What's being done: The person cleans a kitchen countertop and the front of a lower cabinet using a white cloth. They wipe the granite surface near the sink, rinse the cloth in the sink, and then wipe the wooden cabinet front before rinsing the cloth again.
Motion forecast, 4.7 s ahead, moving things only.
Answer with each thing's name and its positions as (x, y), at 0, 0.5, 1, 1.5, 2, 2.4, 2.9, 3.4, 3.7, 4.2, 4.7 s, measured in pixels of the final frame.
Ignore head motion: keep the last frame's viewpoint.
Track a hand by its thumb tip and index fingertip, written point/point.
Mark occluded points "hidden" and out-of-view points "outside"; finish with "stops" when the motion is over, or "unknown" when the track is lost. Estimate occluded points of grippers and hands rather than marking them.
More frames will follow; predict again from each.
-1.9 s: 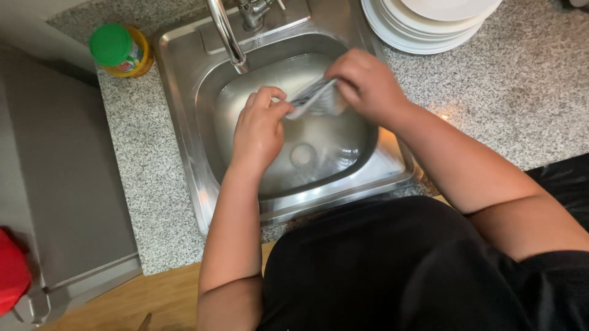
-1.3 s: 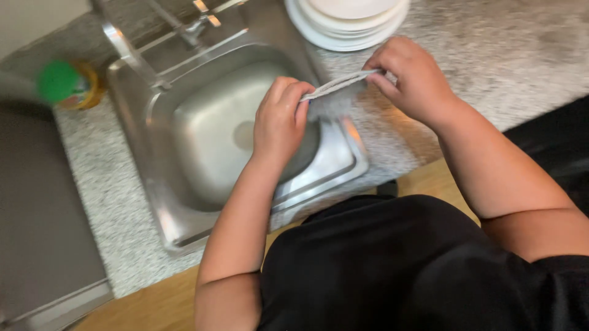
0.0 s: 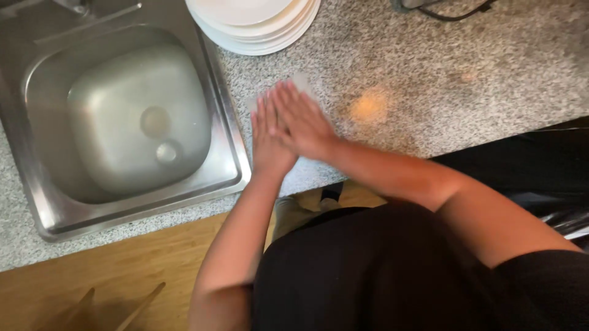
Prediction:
white cloth: (283, 105) (293, 121) (264, 89) (315, 142) (317, 71) (389, 68) (331, 105) (289, 122) (329, 119) (367, 18) (368, 45)
left hand: (299, 125)/(279, 92) (312, 139)/(306, 110) (276, 108)/(279, 82) (329, 162)/(329, 138) (330, 87)/(321, 56) (406, 87)/(381, 48) (337, 128)/(318, 88) (300, 142)/(276, 104) (349, 140)/(326, 100) (378, 34)/outside (377, 56)/(359, 24)
right hand: (277, 130)/(278, 88) (274, 147)/(262, 119) (247, 116)/(238, 86) (271, 107)/(265, 82) (298, 102)/(292, 63) (413, 84)/(386, 48) (308, 133)/(309, 90) (274, 151)/(270, 106) (313, 149)/(309, 106) (343, 59)/(344, 7) (352, 60)/(362, 19)

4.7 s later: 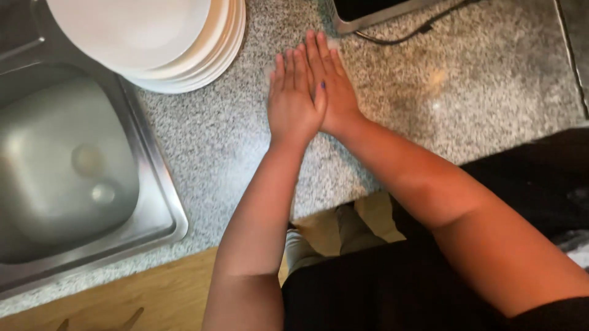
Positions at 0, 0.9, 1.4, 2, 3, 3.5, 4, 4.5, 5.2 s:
white cloth: (309, 72) (318, 143) (347, 108) (374, 61) (398, 103) (327, 151) (233, 185) (172, 193) (180, 199)
left hand: (321, 84)/(298, 50) (338, 157)/(308, 125) (364, 120)/(337, 88) (395, 80)/(364, 48) (417, 127)/(395, 88) (342, 172)/(321, 134) (253, 200)/(227, 167) (189, 207)/(161, 180) (199, 211)/(170, 186)
right hand: (294, 89)/(300, 45) (315, 159)/(315, 122) (344, 122)/(344, 84) (375, 81)/(375, 45) (397, 114)/(408, 80) (326, 161)/(333, 127) (239, 192)/(233, 160) (175, 207)/(165, 170) (186, 211)/(173, 180)

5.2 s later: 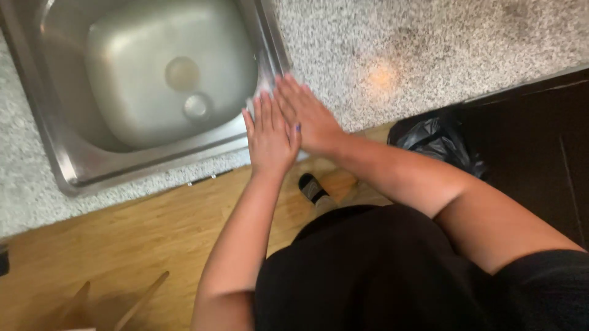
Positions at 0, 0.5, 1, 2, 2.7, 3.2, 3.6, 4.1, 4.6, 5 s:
white cloth: (281, 110) (289, 106) (336, 95) (429, 25) (452, 18) (460, 19) (432, 46) (354, 67) (305, 43) (298, 35)
left hand: (298, 124)/(272, 97) (306, 121)/(281, 91) (353, 110)/(329, 74) (441, 43)/(421, 7) (461, 36)/(442, 2) (488, 38)/outside (456, 64)/(453, 23) (383, 85)/(386, 56) (327, 45)/(333, 37) (322, 38)/(329, 26)
right hand: (285, 124)/(277, 90) (294, 117)/(289, 81) (339, 106)/(338, 68) (429, 39)/outside (454, 31)/outside (444, 46)/outside (424, 62)/(429, 20) (342, 89)/(340, 52) (298, 68)/(294, 29) (296, 65)/(293, 25)

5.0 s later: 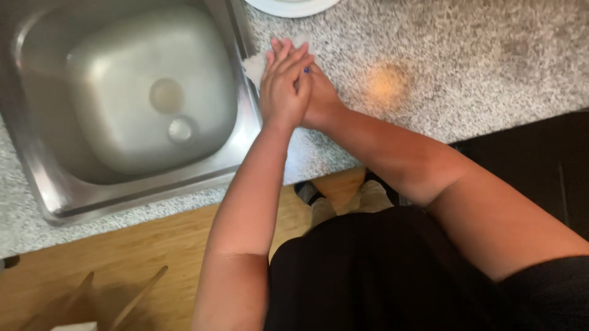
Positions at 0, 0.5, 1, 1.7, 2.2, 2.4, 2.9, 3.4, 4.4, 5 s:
white cloth: (279, 68) (318, 110) (406, 94) (494, 79) (525, 50) (539, 78) (519, 72) outside outside outside
left hand: (303, 73)/(312, 60) (344, 121)/(349, 99) (443, 111)/(450, 87) (475, 55)/(511, 27) (495, 49)/(527, 28) (540, 48)/(561, 11) (492, 90)/(518, 62) (567, 84)/outside outside outside
right hand: (277, 97)/(275, 56) (319, 132)/(317, 92) (403, 105)/(399, 78) (486, 64)/(480, 42) (502, 85)/(500, 73) (578, 67)/(569, 62) (496, 88)/(538, 66) (571, 84)/outside (564, 95)/outside (585, 88)/outside

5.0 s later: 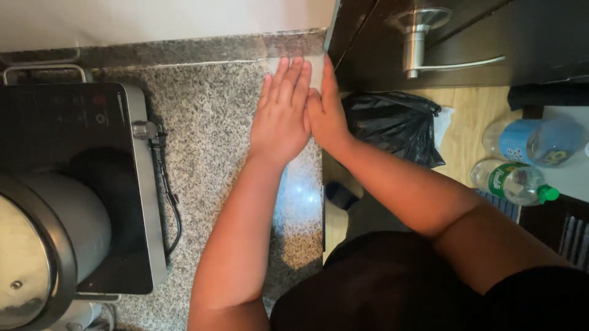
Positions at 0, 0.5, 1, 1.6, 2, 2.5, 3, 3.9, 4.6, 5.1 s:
white cloth: (298, 79) (297, 119) (297, 223) (289, 276) (278, 249) (294, 298) outside outside outside outside
left hand: (307, 99)/(305, 60) (307, 144)/(301, 110) (307, 246)/(300, 221) (301, 296)/(292, 277) (287, 283)/(282, 262) (303, 326)/(298, 311) outside outside outside outside
right hand: (314, 90)/(325, 53) (313, 134)/(327, 99) (312, 228)/(323, 198) (302, 275)/(312, 247) (286, 242)/(297, 213) (308, 297)/(317, 271) outside outside/(319, 324) outside outside

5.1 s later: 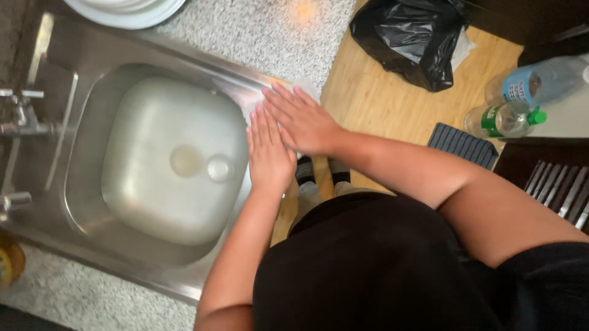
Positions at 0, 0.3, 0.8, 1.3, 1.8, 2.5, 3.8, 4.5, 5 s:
white cloth: (283, 112) (283, 124) (279, 119) (262, 183) (258, 210) (265, 282) (248, 287) (265, 241) (275, 221)
left hand: (284, 136)/(265, 109) (289, 146)/(268, 120) (284, 142)/(265, 120) (265, 200)/(246, 180) (270, 237)/(246, 216) (272, 288)/(263, 292) (254, 290)/(247, 293) (274, 255)/(265, 248) (280, 236)/(270, 233)
right hand: (282, 129)/(266, 99) (287, 137)/(269, 111) (284, 138)/(264, 111) (261, 199)/(244, 176) (263, 221)/(258, 193) (271, 274)/(260, 275) (258, 291)/(253, 296) (277, 244)/(267, 239) (280, 231)/(271, 224)

